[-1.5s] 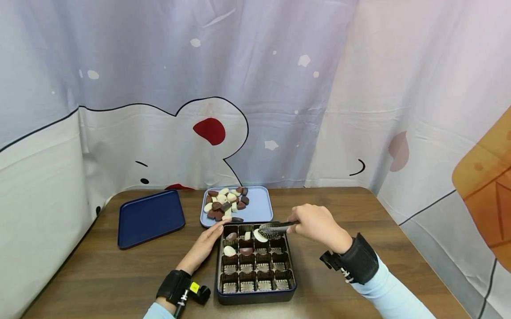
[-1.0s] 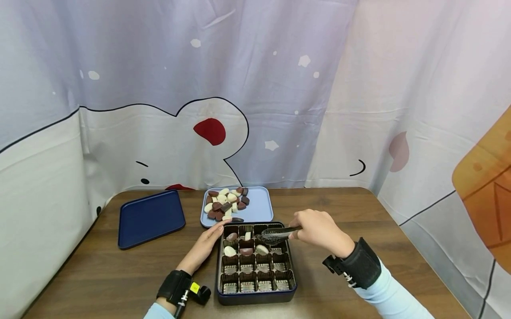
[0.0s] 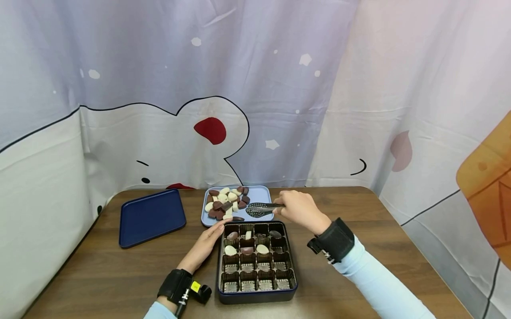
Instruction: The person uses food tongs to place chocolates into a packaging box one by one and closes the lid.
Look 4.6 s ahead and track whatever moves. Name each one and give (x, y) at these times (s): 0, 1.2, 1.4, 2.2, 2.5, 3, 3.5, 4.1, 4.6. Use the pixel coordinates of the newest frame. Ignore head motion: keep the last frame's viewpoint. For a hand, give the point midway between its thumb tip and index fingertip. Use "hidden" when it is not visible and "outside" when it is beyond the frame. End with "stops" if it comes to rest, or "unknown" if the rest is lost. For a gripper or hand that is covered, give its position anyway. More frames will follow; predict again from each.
black food tongs: (264, 208) (250, 214) (251, 213) (261, 206) (271, 214) (289, 229) (292, 232) (277, 218) (259, 208)
dark oval chocolate: (238, 219) (238, 219) (239, 218) (247, 209) (257, 217) (275, 234) (278, 240) (279, 249) (279, 249)
right hand: (275, 210) (263, 218) (265, 216) (270, 208) (282, 216) (303, 235) (308, 239) (287, 222) (269, 214)

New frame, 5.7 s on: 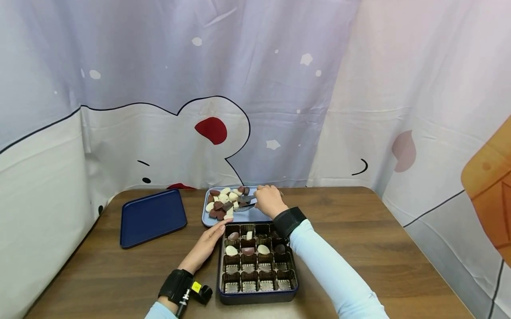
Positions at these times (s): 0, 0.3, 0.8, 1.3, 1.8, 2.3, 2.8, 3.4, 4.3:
black food tongs: (249, 201) (248, 203) (251, 201) (259, 197) (252, 220) (250, 246) (251, 250) (255, 228) (263, 207)
white square chocolate: (236, 206) (236, 206) (238, 202) (244, 196) (233, 219) (231, 249) (231, 268) stops
right hand: (256, 205) (255, 206) (259, 204) (266, 202) (261, 224) (261, 250) (261, 253) (265, 231) (274, 214)

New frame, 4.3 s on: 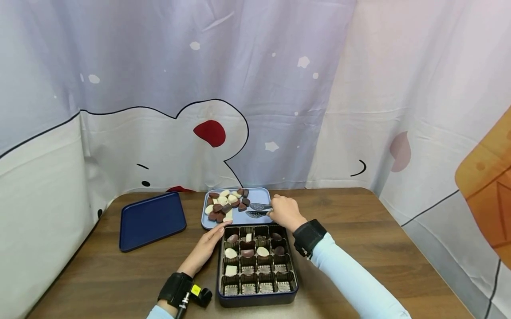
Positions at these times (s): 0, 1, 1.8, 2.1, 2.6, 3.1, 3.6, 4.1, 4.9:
black food tongs: (262, 209) (256, 209) (257, 208) (260, 206) (266, 218) (270, 236) (269, 250) (268, 245) (269, 212)
brown heart-shaped chocolate: (242, 207) (242, 207) (243, 208) (243, 205) (245, 220) (247, 241) (248, 256) (247, 270) (247, 270)
right hand: (273, 216) (265, 215) (269, 213) (270, 209) (279, 219) (284, 233) (280, 248) (281, 244) (283, 213)

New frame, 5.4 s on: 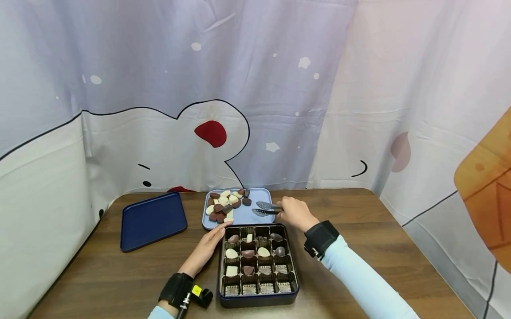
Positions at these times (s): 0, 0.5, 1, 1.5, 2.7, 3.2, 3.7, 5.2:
black food tongs: (270, 208) (266, 207) (261, 203) (259, 203) (269, 212) (286, 229) (289, 249) (261, 216)
dark rounded chocolate: (247, 202) (247, 202) (247, 202) (247, 202) (250, 214) (264, 234) (267, 257) (264, 268)
right hand: (280, 214) (277, 212) (270, 208) (268, 208) (285, 212) (300, 228) (305, 248) (274, 216)

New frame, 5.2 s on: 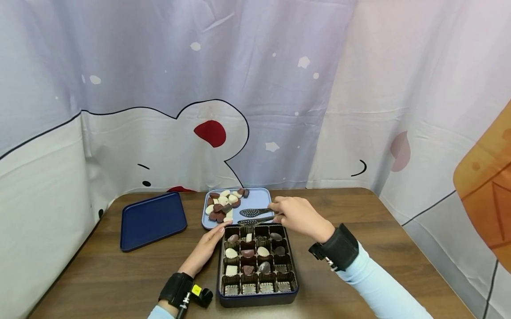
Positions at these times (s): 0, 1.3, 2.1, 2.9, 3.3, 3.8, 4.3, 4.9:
black food tongs: (260, 215) (239, 209) (245, 195) (272, 215) (288, 231) (298, 251) stops
dark rectangular chocolate: (227, 208) (227, 209) (233, 192) (254, 217) (269, 233) (280, 253) (281, 260) (282, 268)
right hand: (273, 216) (248, 215) (256, 201) (285, 218) (302, 234) (313, 252) stops

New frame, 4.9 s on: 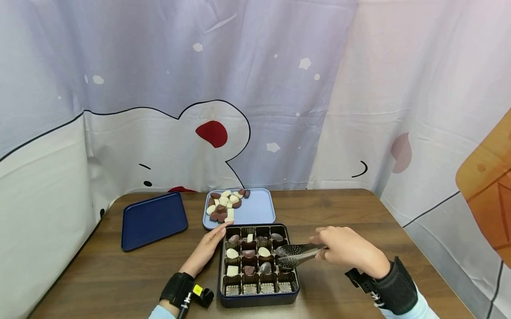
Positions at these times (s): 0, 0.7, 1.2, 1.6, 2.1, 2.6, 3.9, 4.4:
black food tongs: (300, 253) (272, 216) (253, 212) (243, 210) (238, 210) (241, 209) (253, 204) (254, 216)
white rectangular chocolate: (231, 214) (231, 214) (231, 214) (231, 214) (231, 212) (230, 212) (236, 200) (236, 214)
right hand: (314, 253) (284, 218) (265, 220) (254, 215) (248, 217) (254, 214) (263, 209) (267, 220)

